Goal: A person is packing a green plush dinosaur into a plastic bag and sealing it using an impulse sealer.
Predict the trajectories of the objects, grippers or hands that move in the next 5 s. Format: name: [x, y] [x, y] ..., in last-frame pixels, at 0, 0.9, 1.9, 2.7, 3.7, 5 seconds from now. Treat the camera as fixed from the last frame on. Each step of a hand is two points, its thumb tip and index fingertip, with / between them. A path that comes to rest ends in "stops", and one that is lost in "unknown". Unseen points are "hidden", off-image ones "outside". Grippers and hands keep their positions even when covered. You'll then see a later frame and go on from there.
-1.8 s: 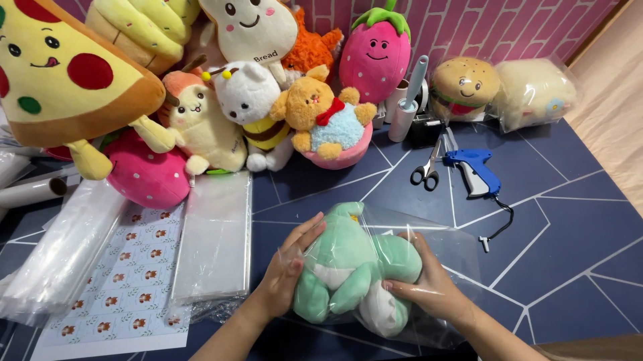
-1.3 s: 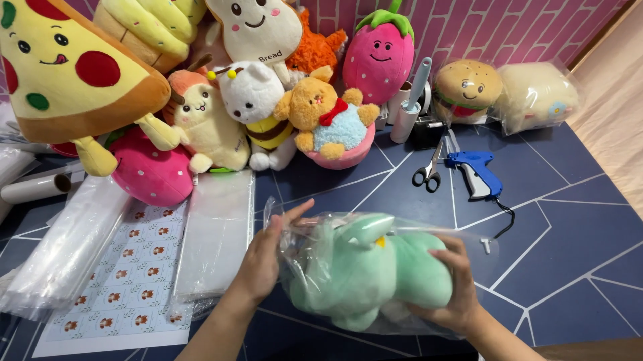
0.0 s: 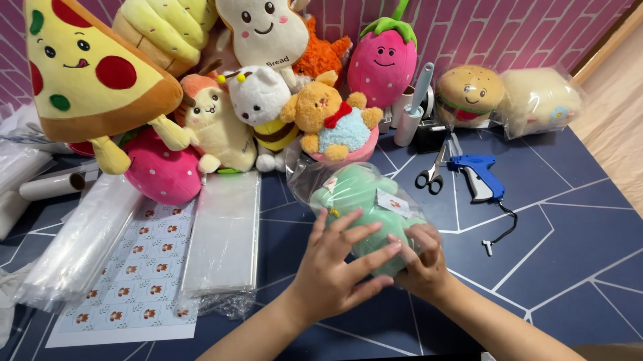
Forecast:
green plush dinosaur: [370, 216] [344, 202] [368, 193] [361, 219] [345, 200] [341, 191]
clear plastic bag: [362, 213] [363, 226] [403, 218] [374, 206] [354, 188] [345, 180]
left hand: [391, 279]/[396, 247] [421, 329]/[445, 315] [410, 293]/[423, 308] [328, 160]/[333, 163] [279, 145]/[284, 148] [269, 140]/[281, 140]
right hand: [389, 251]/[392, 238] [353, 240]/[353, 215] [400, 202]/[427, 186] [405, 207]/[382, 181] [453, 154]/[464, 129] [433, 140]/[427, 144]

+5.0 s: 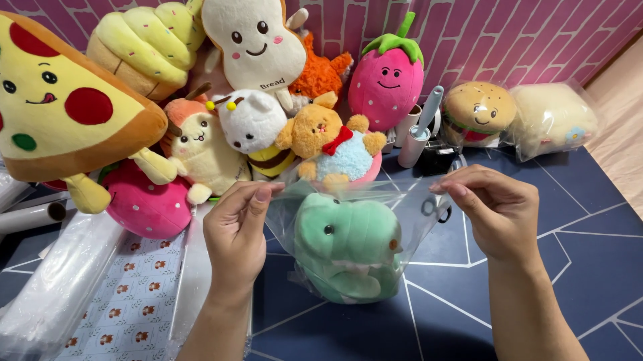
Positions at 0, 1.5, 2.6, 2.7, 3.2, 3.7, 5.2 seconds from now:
green plush dinosaur: [348, 246] [343, 234] [343, 233] [340, 232] [341, 232] [337, 231] [340, 227]
clear plastic bag: [352, 233] [347, 223] [347, 224] [344, 225] [344, 223] [340, 223] [342, 217]
left hand: [266, 189]/[280, 186] [263, 188]/[258, 186] [257, 189]/[259, 186] [253, 186]/[255, 184] [247, 184]/[243, 178] [246, 189]/[233, 182] [243, 184]/[241, 179]
right hand: [451, 186]/[444, 190] [463, 180]/[460, 176] [468, 168]/[462, 158] [465, 171]/[468, 152] [450, 170]/[443, 166] stops

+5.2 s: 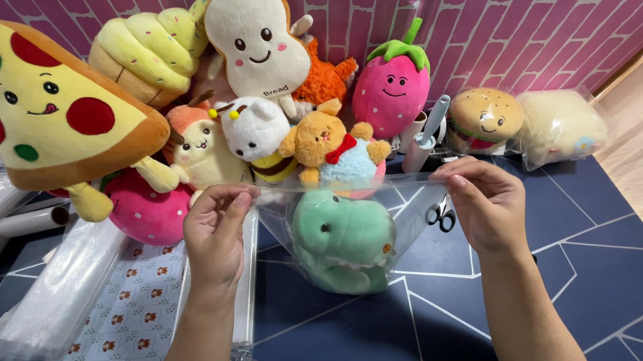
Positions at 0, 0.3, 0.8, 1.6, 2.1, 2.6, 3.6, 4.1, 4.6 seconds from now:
green plush dinosaur: [343, 241] [339, 239] [340, 239] [339, 243] [341, 237] [340, 237] [344, 251] [334, 273] [332, 274]
clear plastic bag: [345, 231] [342, 232] [342, 232] [341, 234] [343, 230] [342, 230] [344, 244] [336, 263] [333, 266]
left hand: [244, 196]/[243, 191] [240, 192]/[242, 195] [244, 196]/[260, 188] [258, 205]/[265, 191] [256, 194]/[264, 189] [262, 195]/[249, 149] [268, 201]/[277, 205] [242, 217]/[256, 207] [227, 231]/[212, 211]
right hand: [453, 180]/[448, 179] [448, 178]/[460, 163] [440, 169]/[433, 166] [433, 190]/[426, 180] [440, 181]/[433, 178] [436, 179]/[445, 135] [414, 187]/[406, 198] [437, 197]/[424, 194] [441, 199]/[450, 185]

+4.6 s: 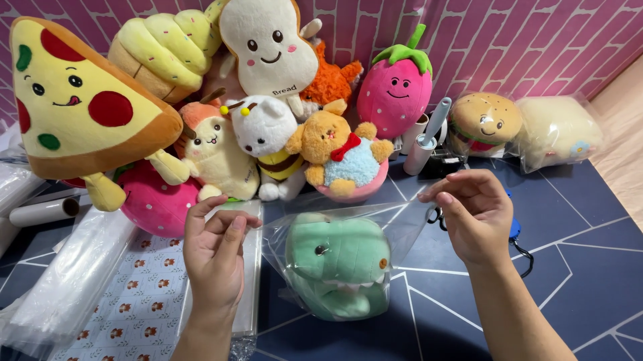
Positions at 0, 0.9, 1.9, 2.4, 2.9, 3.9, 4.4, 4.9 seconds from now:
green plush dinosaur: [338, 265] [336, 266] [338, 262] [336, 265] [350, 260] [353, 259] stops
clear plastic bag: [339, 257] [337, 258] [338, 257] [336, 261] [350, 256] [351, 253] [353, 252] [358, 254]
left hand: [239, 220]/[225, 201] [248, 232]/[250, 224] [247, 227]/[251, 218] [241, 243]/[250, 242] [276, 251]/[283, 235] [235, 220]/[236, 205] [272, 236]/[283, 213] [282, 237]/[284, 228]
right hand: [443, 195]/[452, 181] [430, 206]/[423, 196] [437, 202]/[412, 207] [419, 220]/[403, 213] [432, 213]/[421, 211] [437, 217]/[425, 215] [438, 216]/[427, 213] [442, 212]/[430, 211]

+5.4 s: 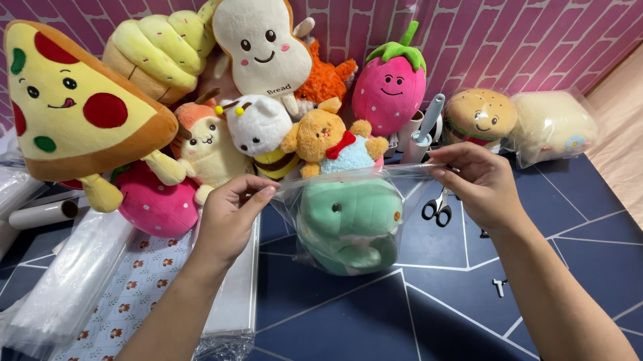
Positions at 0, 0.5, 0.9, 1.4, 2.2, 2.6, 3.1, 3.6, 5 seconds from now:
green plush dinosaur: [350, 223] [344, 233] [345, 249] [349, 248] [346, 240] [346, 240] [347, 240] [348, 239] [343, 242]
clear plastic bag: [350, 218] [344, 229] [345, 248] [349, 247] [348, 238] [350, 238] [351, 237] [352, 237] [347, 240]
left hand: [272, 188]/[279, 184] [266, 215]/[261, 193] [260, 261]/[270, 255] [270, 251]/[289, 245] [274, 235]/[296, 226] [275, 233]/[299, 228] [276, 234]/[300, 231] [276, 234]/[298, 230] [273, 236]/[295, 233]
right hand: [433, 171]/[432, 154] [430, 200]/[433, 188] [435, 231]/[424, 237] [442, 229]/[416, 234] [423, 207]/[410, 210] [479, 152]/[468, 158] [446, 146]/[451, 157] [454, 149]/[450, 151] [451, 164]/[452, 170]

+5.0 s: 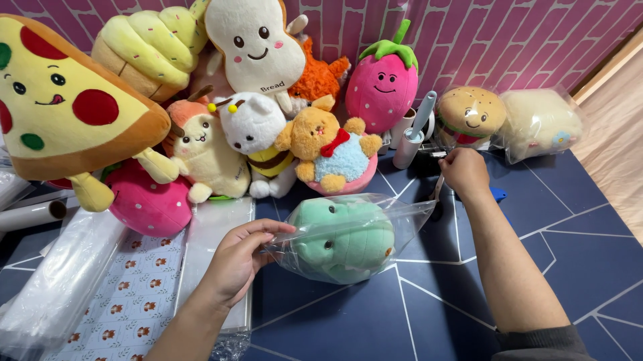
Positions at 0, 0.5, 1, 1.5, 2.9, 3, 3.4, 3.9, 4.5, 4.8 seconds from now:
clear plastic bag: [344, 238] [342, 237] [342, 235] [339, 234] [339, 235] [339, 235] [334, 230] [336, 227] [337, 230] [340, 238]
left hand: [270, 236]/[291, 232] [269, 236]/[290, 231] [267, 234]/[290, 230] [267, 232]/[290, 228] [266, 233]/[287, 228] [267, 230]/[288, 225] [264, 225]/[287, 221] [262, 221]/[284, 217] [267, 223]/[279, 202] [271, 232]/[287, 211]
right hand: [443, 162]/[444, 168] [440, 176]/[440, 177] [434, 211]/[442, 215] [423, 205]/[436, 208] [442, 208]/[418, 202] [424, 211]/[402, 212] [392, 183]/[370, 195] [388, 192]/[374, 186] [414, 192]/[399, 186] [399, 211]/[392, 206]

